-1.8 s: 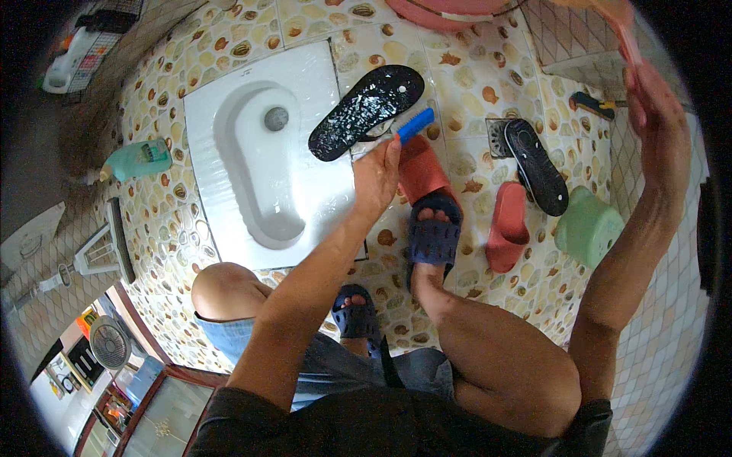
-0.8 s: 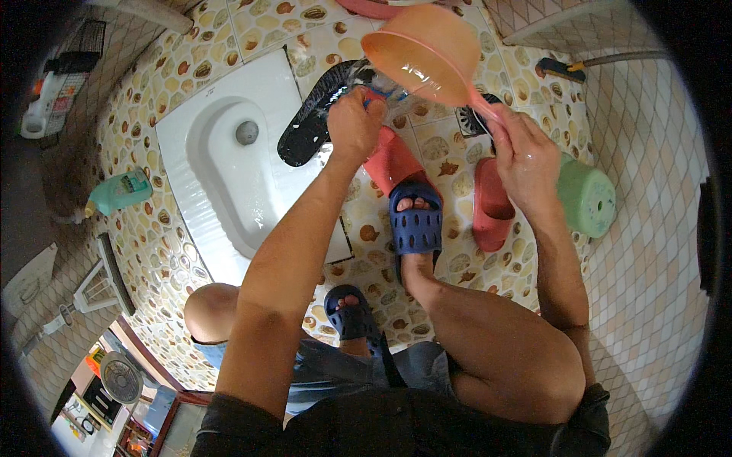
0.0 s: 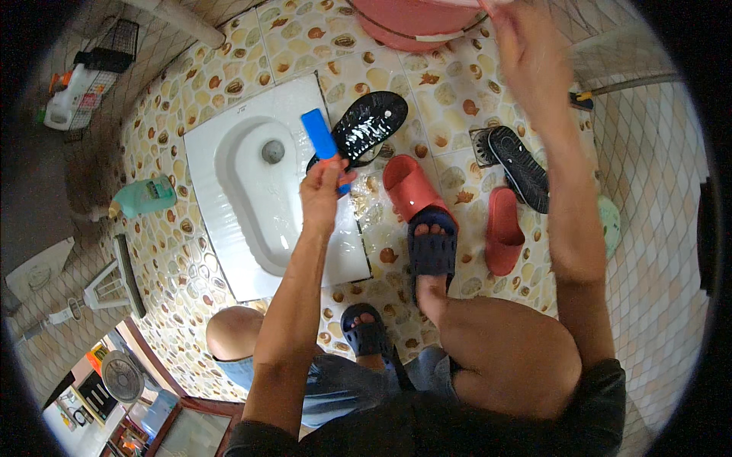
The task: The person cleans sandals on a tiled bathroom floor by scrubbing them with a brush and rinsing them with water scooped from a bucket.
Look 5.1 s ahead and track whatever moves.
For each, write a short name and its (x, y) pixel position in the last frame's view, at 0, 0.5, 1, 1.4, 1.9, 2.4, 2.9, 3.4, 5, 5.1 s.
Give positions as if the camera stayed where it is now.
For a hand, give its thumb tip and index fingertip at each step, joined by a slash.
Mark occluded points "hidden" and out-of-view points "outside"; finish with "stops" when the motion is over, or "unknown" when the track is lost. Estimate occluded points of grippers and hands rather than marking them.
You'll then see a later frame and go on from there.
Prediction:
blue scrub brush: (324, 144) (408, 115) (365, 138) (391, 85) (387, 89) (388, 128) (411, 99) (415, 84) (389, 125) (390, 124)
orange water scoop with pink handle: (471, 3) (488, 14) (488, 14) (488, 14) (488, 14) (488, 14) (488, 14) hidden hidden hidden
green flip-flop with black sole: (363, 128) (363, 128) (363, 132) (371, 127) (380, 122) (379, 120) (381, 123) (380, 121) (386, 128) (385, 130)
left hand: (334, 161)/(341, 159) (413, 170)/(407, 157) (360, 184)/(341, 166) (369, 177)/(353, 163) (377, 173)/(358, 158) (371, 175)/(355, 160) (376, 179)/(360, 163) stops
right hand: (492, 17)/(500, 17) (409, 133)/(415, 132) (381, 153)/(386, 145) (396, 116)/(404, 111) (396, 102)/(402, 98) (401, 109)/(412, 103) (415, 93)/(424, 96) (411, 104)/(416, 115) (404, 134)/(406, 121) (400, 133)/(401, 117)

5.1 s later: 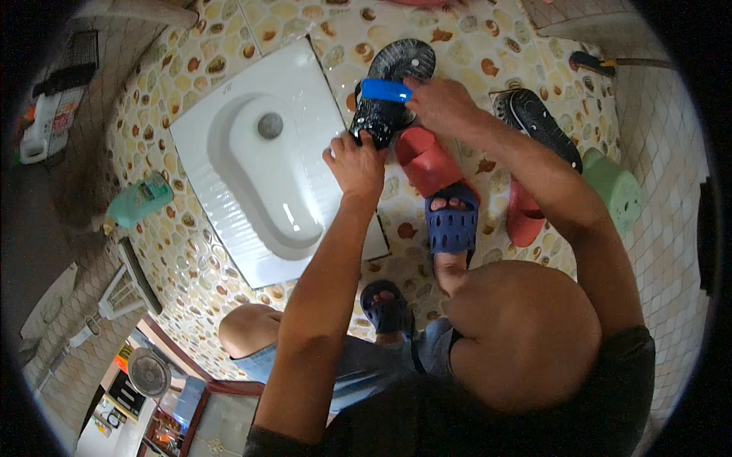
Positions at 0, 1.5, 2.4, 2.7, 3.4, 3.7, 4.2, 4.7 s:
blue scrub brush: (390, 91) (394, 66) (431, 53) (437, 53) (404, 48) (400, 89) (406, 99) (411, 44)
green flip-flop with black sole: (387, 101) (384, 100) (397, 100) (394, 99) (392, 89) (391, 70) stops
left hand: (380, 152)/(360, 135) (384, 149)/(363, 134) (385, 155)/(366, 140) (383, 151)/(366, 141) (391, 142)/(374, 133) (385, 124)/(367, 110) (389, 122)/(369, 111) (401, 110)/(380, 112)
right hand: (403, 101)/(402, 83) (411, 77)/(409, 58) (434, 77)/(443, 72) (439, 72)/(446, 80) (416, 65)/(424, 60) (415, 94)/(416, 80) (433, 93)/(431, 82) (419, 62)/(427, 57)

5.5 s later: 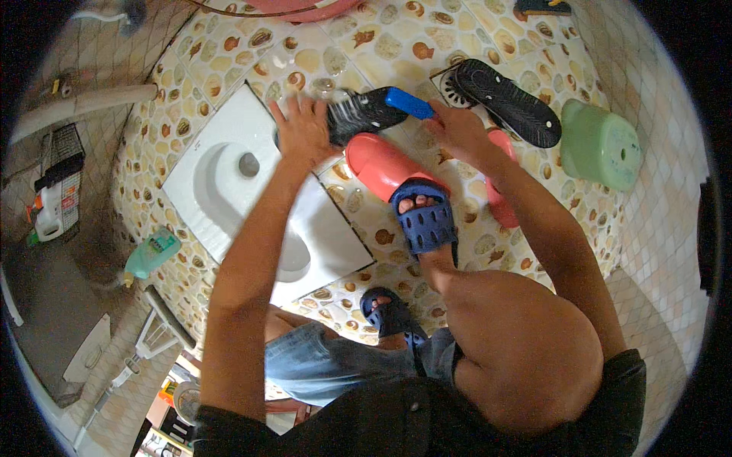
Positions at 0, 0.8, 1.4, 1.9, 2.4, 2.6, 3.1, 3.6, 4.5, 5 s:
blue scrub brush: (413, 105) (364, 64) (360, 114) (374, 91) (372, 57) (386, 91) (360, 83) (368, 69) (368, 57) (368, 94)
green flip-flop with black sole: (349, 115) (338, 119) (331, 123) (331, 121) (337, 118) (333, 119) (328, 116) (328, 120) (309, 130) (291, 132)
left hand: (336, 144)/(322, 97) (345, 147)/(305, 123) (342, 149)/(304, 125) (343, 151)/(304, 126) (330, 146)/(312, 129) (328, 142)/(309, 127) (343, 147)/(310, 126) (338, 141)/(310, 124) (290, 133)/(306, 140) (266, 149)/(265, 150)
right hand: (422, 127)/(426, 115) (365, 88)/(376, 86) (375, 116)/(383, 108) (387, 114)/(392, 106) (374, 76)/(388, 88) (386, 94)/(396, 99) (373, 99)/(382, 93) (378, 87)/(378, 77) (374, 74)/(381, 70) (387, 100)/(395, 92)

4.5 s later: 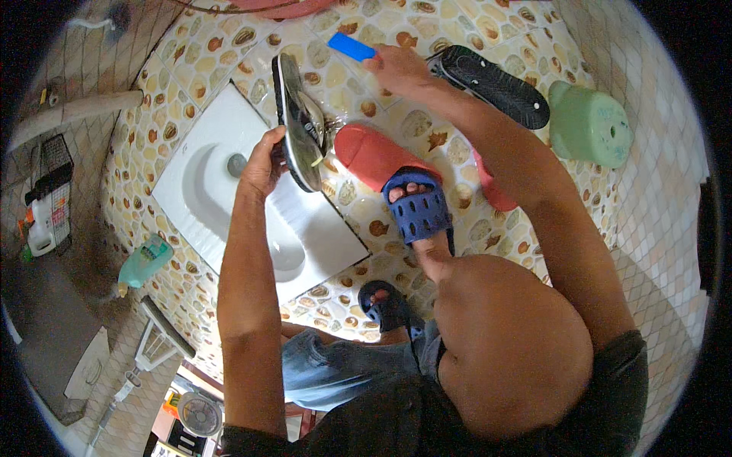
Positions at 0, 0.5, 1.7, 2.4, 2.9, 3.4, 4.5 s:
blue scrub brush: (356, 49) (357, 86) (506, 94) (426, 21) (426, 10) (434, 20) (441, 26)
green flip-flop with black sole: (300, 122) (281, 127) (301, 110) stops
green flip-flop with black sole: (495, 86) (495, 86) (491, 85) (401, 59) (410, 57) (410, 59) (402, 57)
left hand: (280, 127)/(296, 134) (256, 145)/(256, 147) (430, 101)/(427, 66) (380, 120)/(352, 94) (384, 120)/(364, 97) (386, 122)/(365, 100) (386, 122)/(354, 99)
right hand: (362, 65)/(369, 61) (376, 91)/(383, 82) (498, 112)/(505, 107) (422, 48)/(430, 48) (420, 43)/(431, 50) (429, 41)/(437, 37) (442, 33)/(449, 39)

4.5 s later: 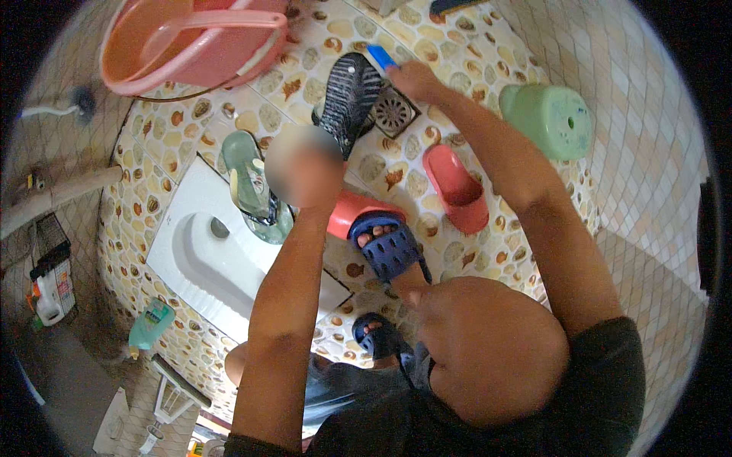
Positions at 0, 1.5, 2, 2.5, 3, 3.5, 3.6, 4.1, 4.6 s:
blue scrub brush: (383, 59) (344, 122) (366, 133) (356, 69) (375, 104) (383, 90) (362, 117) (358, 98) (367, 66)
green flip-flop with black sole: (347, 106) (353, 102) (351, 106) (320, 104) (313, 111) (343, 105) (340, 115) (345, 118) (346, 120)
left hand: (346, 168)/(313, 152) (350, 166)/(316, 147) (344, 153)/(323, 142) (337, 160)/(307, 154) (362, 147)/(349, 136) (327, 144)/(298, 104) (343, 153)/(303, 121) (351, 155)/(305, 136) (361, 158)/(316, 134)
right hand: (385, 68)/(394, 71) (355, 139)/(350, 115) (389, 95)/(395, 85) (354, 92)/(362, 100) (383, 127)/(391, 118) (390, 123)/(392, 112) (385, 125)/(387, 111) (367, 114)/(377, 108) (370, 98)/(378, 91)

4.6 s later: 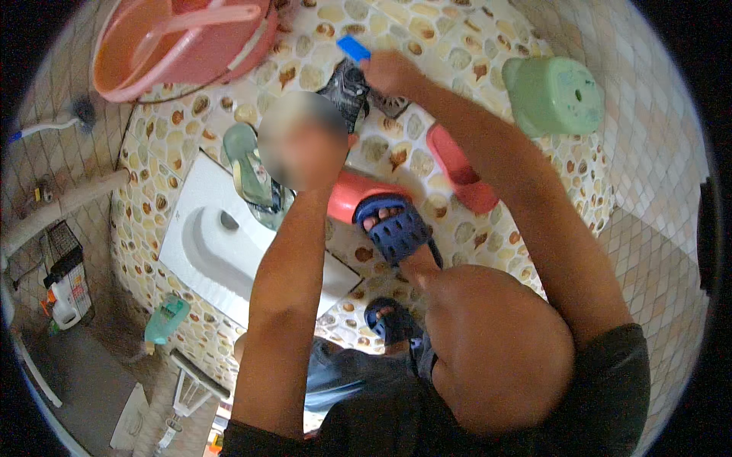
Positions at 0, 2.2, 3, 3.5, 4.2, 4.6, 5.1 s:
blue scrub brush: (356, 50) (352, 57) (318, 80) (373, 62) (397, 94) (393, 100) (384, 99)
orange water scoop with pink handle: (146, 37) (146, 37) (146, 37) (146, 37) (130, 42) (109, 47) (111, 47)
left hand: (358, 143)/(310, 122) (371, 128)/(329, 125) (359, 135)/(311, 126) (347, 135)/(304, 127) (135, 18)/outside (123, 81)/(128, 92) (115, 60)/(118, 77)
right hand: (362, 82)/(370, 75) (362, 89)/(372, 80) (339, 82)/(350, 80) (380, 87)/(395, 85) (405, 113)/(408, 118) (402, 114)/(407, 129) (393, 113)/(397, 126)

